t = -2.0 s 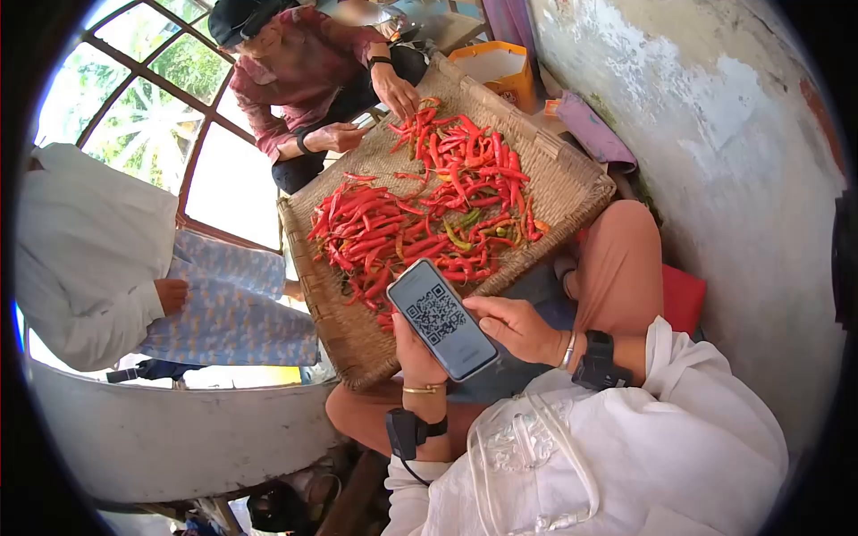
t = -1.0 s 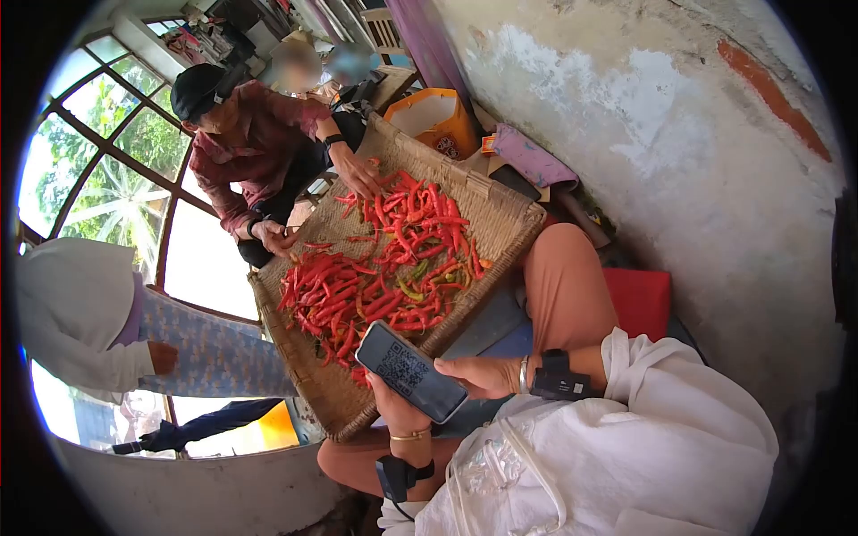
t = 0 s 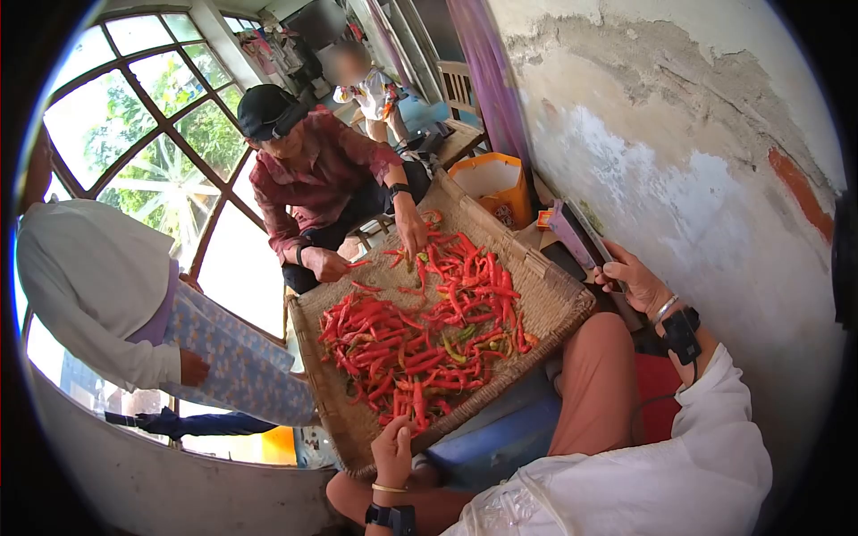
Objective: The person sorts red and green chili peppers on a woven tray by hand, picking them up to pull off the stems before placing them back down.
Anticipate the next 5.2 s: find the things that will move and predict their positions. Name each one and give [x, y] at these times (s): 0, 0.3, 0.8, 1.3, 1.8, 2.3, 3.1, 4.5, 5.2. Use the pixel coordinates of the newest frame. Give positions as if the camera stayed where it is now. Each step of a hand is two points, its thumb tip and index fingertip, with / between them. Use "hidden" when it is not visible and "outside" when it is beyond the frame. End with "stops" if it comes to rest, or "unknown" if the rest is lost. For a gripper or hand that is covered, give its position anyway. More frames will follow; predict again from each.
smartphone: [586, 241] [596, 233] [591, 250] [588, 251] [587, 255] [587, 249] [588, 260] stops
left hand: [404, 428]/[406, 420] [418, 428]/[415, 422] [419, 423]/[416, 418] [419, 424]/[416, 421] [420, 431]/[420, 427] [423, 419]/[421, 414] [397, 416]/[406, 408] [413, 391]/[421, 391] [415, 392]/[414, 379]
right hand: [606, 265]/[596, 244] [601, 249]/[603, 243] [593, 267]/[602, 248] [588, 277]/[597, 252] [595, 282]/[600, 264] [590, 274]/[596, 252] [460, 365]/[445, 358] [456, 385]/[449, 380] [425, 381]/[417, 382]

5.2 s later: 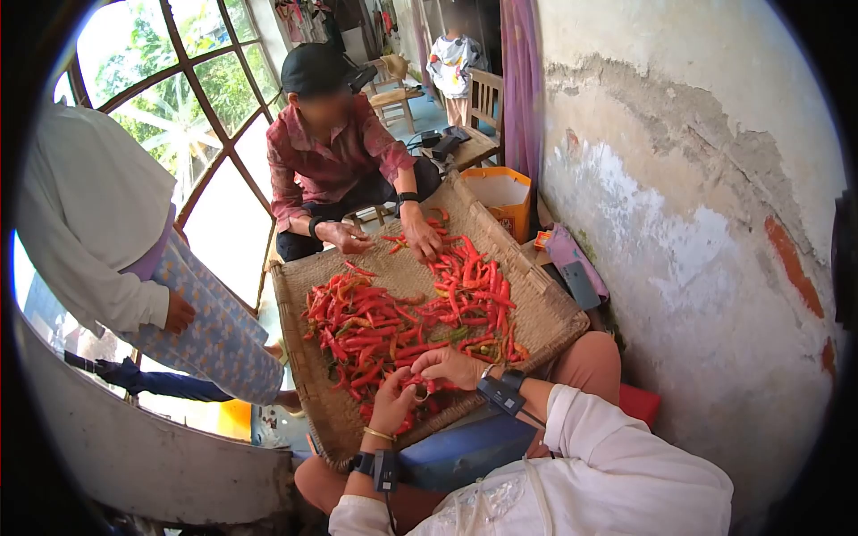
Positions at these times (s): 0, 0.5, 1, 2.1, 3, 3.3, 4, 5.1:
left hand: [409, 382]/[409, 370] [391, 379]/[392, 376] [379, 376]/[384, 376] [411, 390]/[405, 382] [420, 396]/[417, 388] [413, 392]/[408, 389] [410, 396]/[403, 393] [401, 388]/[393, 382]
right hand: [422, 373]/[414, 372] [421, 391]/[416, 391] [439, 283]/[437, 276] [436, 294]/[438, 282] [420, 390]/[422, 386] [422, 363]/[423, 368] [437, 402]/[430, 391] [438, 368]/[437, 371]

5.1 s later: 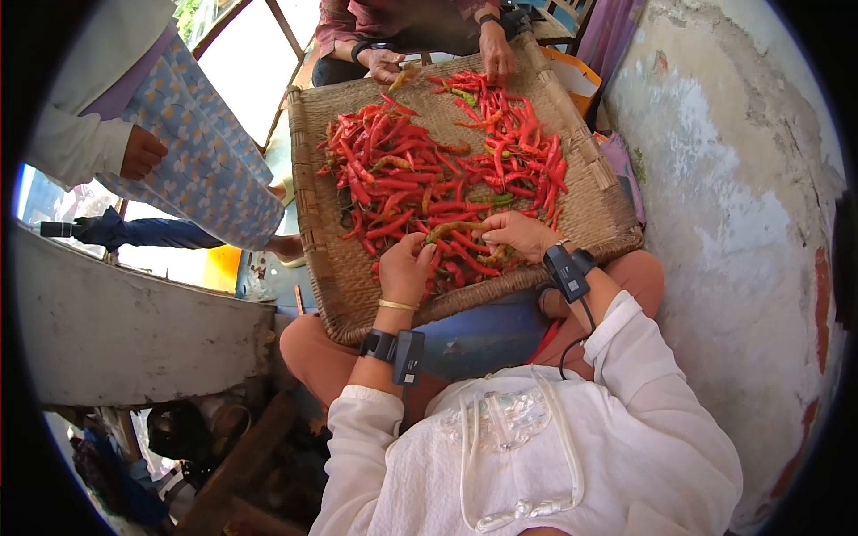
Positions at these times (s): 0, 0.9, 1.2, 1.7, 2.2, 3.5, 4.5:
yellow-green chili pepper: [457, 228] [450, 252] [498, 169] hidden hidden hidden hidden
left hand: [432, 247]/[423, 239] [443, 259]/[437, 249] [452, 263]/[449, 255] [472, 316]/[464, 289] [466, 309]/[457, 298] [446, 283]/[447, 274] [455, 265]/[452, 254]
right hand: [481, 233]/[476, 237] [452, 253]/[443, 248] [504, 152]/[493, 152] [508, 267]/[513, 265] [476, 266]/[466, 247] [475, 289]/[467, 280] [480, 248]/[470, 251]

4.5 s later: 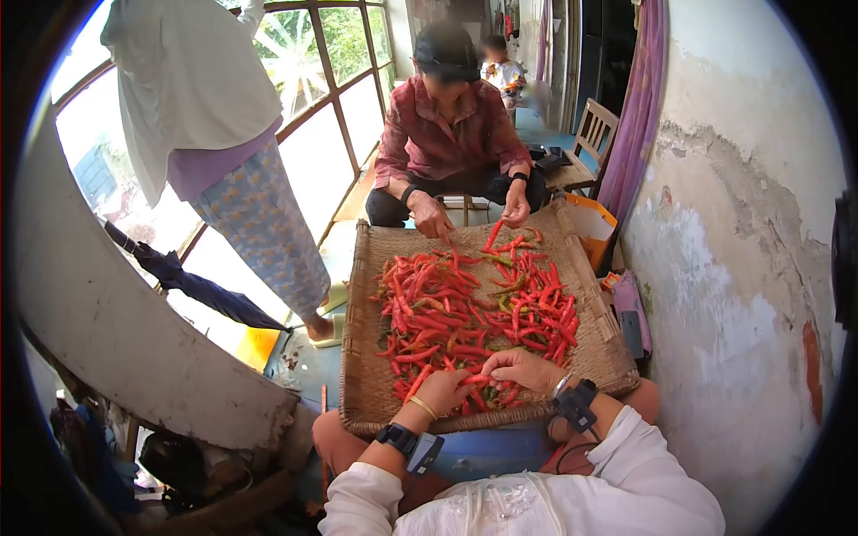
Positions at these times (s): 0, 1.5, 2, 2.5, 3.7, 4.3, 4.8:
left hand: [472, 388]/[471, 380] [466, 387]/[463, 382] [467, 387]/[463, 382] [461, 386]/[454, 383] [456, 365]/[457, 367] [455, 385]/[448, 380] [462, 406]/[458, 398]

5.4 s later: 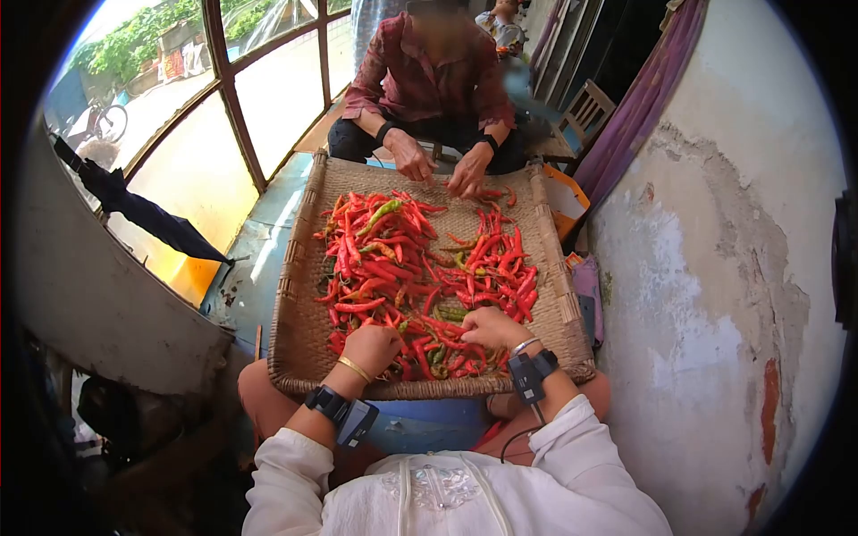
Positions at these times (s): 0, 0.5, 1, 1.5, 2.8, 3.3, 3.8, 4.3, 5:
green chili pepper: hidden hidden hidden [399, 331] [482, 254] [482, 254] [482, 254] [482, 254] hidden
left hand: [401, 345]/[395, 344] [388, 337]/[382, 341] [388, 331]/[392, 316] [392, 339]/[384, 338] [400, 332]/[400, 326] [403, 328]/[409, 324] [386, 336]/[378, 335] [394, 345]/[383, 348] [403, 355]/[402, 350]
right hand: [464, 339]/[466, 332] [433, 324]/[432, 319] [401, 343]/[405, 346] [453, 291]/[454, 284] [444, 342]/[446, 331] [411, 341]/[411, 339] [448, 304]/[444, 305] [412, 340]/[409, 340] [413, 360]/[414, 349]

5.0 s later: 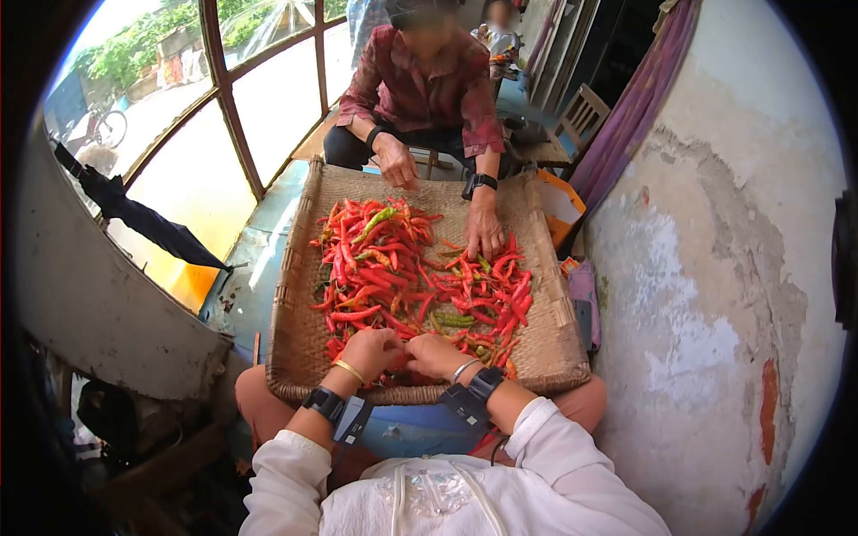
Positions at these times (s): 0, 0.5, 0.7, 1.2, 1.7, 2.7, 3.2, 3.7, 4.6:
left hand: [398, 361]/[397, 356] [383, 339]/[376, 327] [376, 339]/[370, 328] [376, 342]/[370, 338] [404, 350]/[404, 347] [403, 340]/[402, 331] [413, 334]/[415, 313] [383, 329]/[385, 323] [382, 331]/[391, 319]
right hand: [409, 365]/[409, 355] [490, 279]/[488, 276] [461, 297]/[456, 295] [409, 345]/[407, 341] [414, 328]/[413, 327] [405, 348]/[403, 335] [420, 323]/[418, 324] [482, 292]/[478, 292] [401, 339]/[405, 332]

